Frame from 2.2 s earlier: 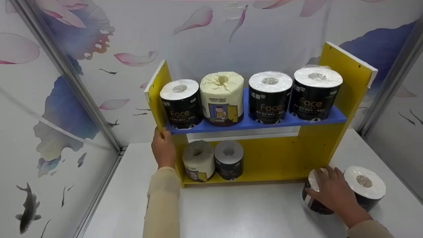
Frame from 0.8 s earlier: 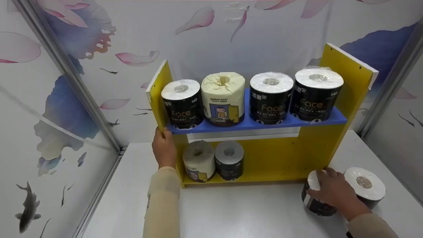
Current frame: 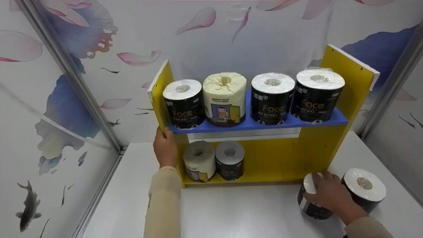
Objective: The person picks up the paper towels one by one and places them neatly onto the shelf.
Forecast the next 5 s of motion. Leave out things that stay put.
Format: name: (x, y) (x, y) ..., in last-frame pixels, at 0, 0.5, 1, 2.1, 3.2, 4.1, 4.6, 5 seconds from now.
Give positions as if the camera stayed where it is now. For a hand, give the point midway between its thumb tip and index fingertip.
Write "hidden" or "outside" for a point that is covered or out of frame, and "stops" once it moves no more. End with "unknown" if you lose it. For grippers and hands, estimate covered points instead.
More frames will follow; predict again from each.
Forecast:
black-wrapped paper roll: (317, 196) (316, 195) (314, 195) (305, 188) (292, 180) (282, 169) (272, 164) (270, 162)
right hand: (310, 185) (309, 185) (309, 183) (300, 178) (288, 170) (277, 160) (269, 154) (267, 151)

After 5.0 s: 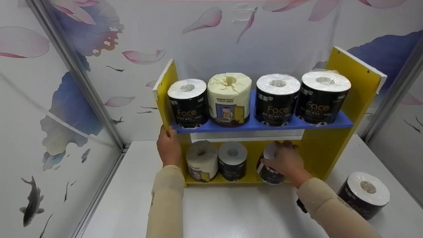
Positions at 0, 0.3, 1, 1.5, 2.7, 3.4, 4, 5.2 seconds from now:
black-wrapped paper roll: (273, 163) (270, 162) (266, 161) stops
right hand: (270, 152) (269, 150) (264, 149) (261, 149) (260, 150) (260, 150) (260, 149) (270, 143)

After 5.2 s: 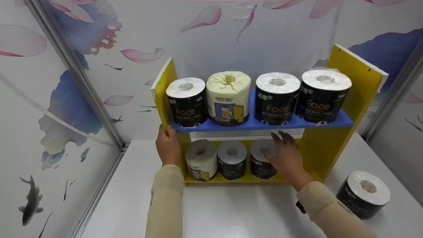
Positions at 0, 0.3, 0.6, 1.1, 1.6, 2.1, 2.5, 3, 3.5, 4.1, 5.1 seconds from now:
right hand: (270, 142) (276, 142) (285, 145) (298, 150) (308, 154) (319, 158) (329, 165) (344, 171) (354, 178) (357, 181) (357, 183)

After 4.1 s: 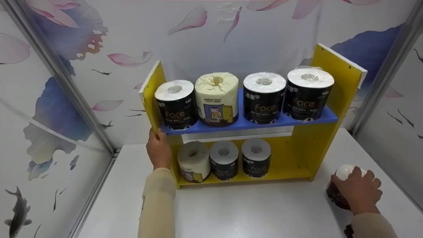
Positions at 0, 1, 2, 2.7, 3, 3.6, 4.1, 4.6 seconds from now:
black-wrapped paper roll: (349, 188) (349, 187) (346, 187) (337, 186) (334, 186) (326, 184) (317, 182) (309, 179)
right hand: (345, 175) (345, 176) (342, 175) (332, 174) (329, 174) (321, 173) (311, 170) (303, 168)

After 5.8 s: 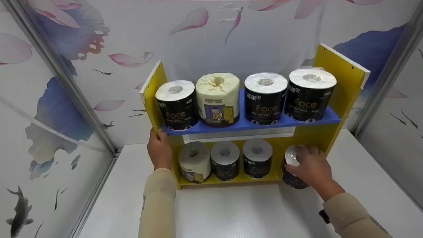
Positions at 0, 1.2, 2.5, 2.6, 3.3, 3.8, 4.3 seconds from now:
black-wrapped paper roll: (299, 167) (293, 159) stops
right hand: (292, 159) (288, 149) (285, 148) (285, 148) (285, 146) (285, 146) (288, 155)

